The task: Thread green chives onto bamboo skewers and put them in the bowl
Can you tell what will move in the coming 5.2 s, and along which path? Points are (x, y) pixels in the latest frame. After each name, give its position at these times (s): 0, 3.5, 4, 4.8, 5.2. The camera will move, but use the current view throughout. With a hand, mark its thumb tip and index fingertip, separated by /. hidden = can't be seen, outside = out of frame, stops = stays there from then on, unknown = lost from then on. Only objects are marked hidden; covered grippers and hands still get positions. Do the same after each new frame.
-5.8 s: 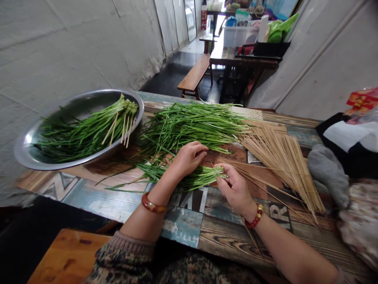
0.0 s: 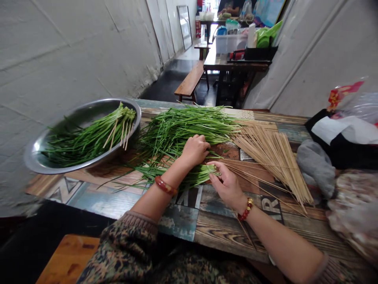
left hand: (208, 151)/(209, 150) (205, 162)/(205, 166) (206, 162)/(204, 167) (206, 161)/(208, 165) (207, 161)/(207, 168)

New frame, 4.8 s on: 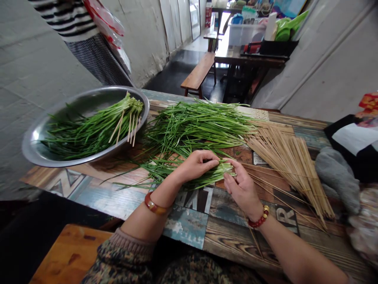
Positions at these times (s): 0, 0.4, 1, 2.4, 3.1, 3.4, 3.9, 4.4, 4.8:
bamboo skewer: (243, 212) (244, 213) (246, 209) (255, 179) (256, 182) (251, 186) (238, 210) (249, 216) (245, 216)
right hand: (224, 173)/(224, 162) (224, 173)/(222, 160) (224, 171)/(224, 155) (243, 170)/(234, 170) (242, 172)/(233, 178) (236, 174)/(229, 179) (221, 180)/(220, 180) (232, 169)/(229, 165) (230, 167)/(228, 166)

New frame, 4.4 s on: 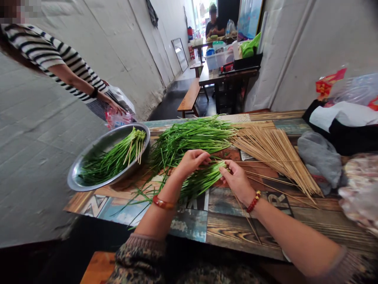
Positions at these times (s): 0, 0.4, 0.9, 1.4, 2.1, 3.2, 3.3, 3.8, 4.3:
left hand: (211, 155)/(211, 161) (209, 151)/(211, 156) (209, 161)/(209, 162) (207, 157)/(208, 159) (211, 161)/(214, 163) (214, 161)/(215, 163) stops
right hand: (218, 168)/(218, 166) (217, 167)/(218, 167) (217, 169)/(218, 171) (217, 168)/(218, 170) (219, 167)/(217, 165) (219, 168)/(215, 164) (219, 168)/(215, 164) (219, 168)/(219, 158) (219, 168)/(219, 161)

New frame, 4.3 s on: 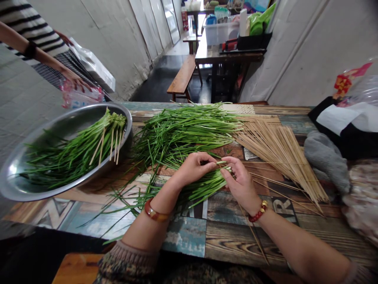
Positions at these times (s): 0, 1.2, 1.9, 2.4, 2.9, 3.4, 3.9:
left hand: (217, 165)/(218, 167) (210, 156)/(216, 155) (205, 157)/(208, 157) (213, 159)/(215, 161) (214, 160)/(217, 163) stops

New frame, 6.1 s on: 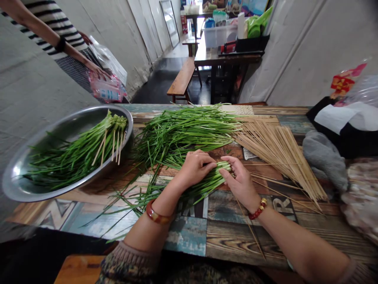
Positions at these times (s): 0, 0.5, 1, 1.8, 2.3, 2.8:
single green chive: hidden hidden hidden hidden (220, 151) (211, 156)
left hand: (217, 164)/(217, 168) (219, 166)/(218, 172) (215, 162)/(216, 167) (211, 152)/(213, 149) (216, 153)/(215, 152) (210, 157)/(213, 156)
right hand: (220, 170)/(221, 160) (222, 170)/(222, 156) (231, 162)/(223, 155) (223, 166)/(220, 164) stops

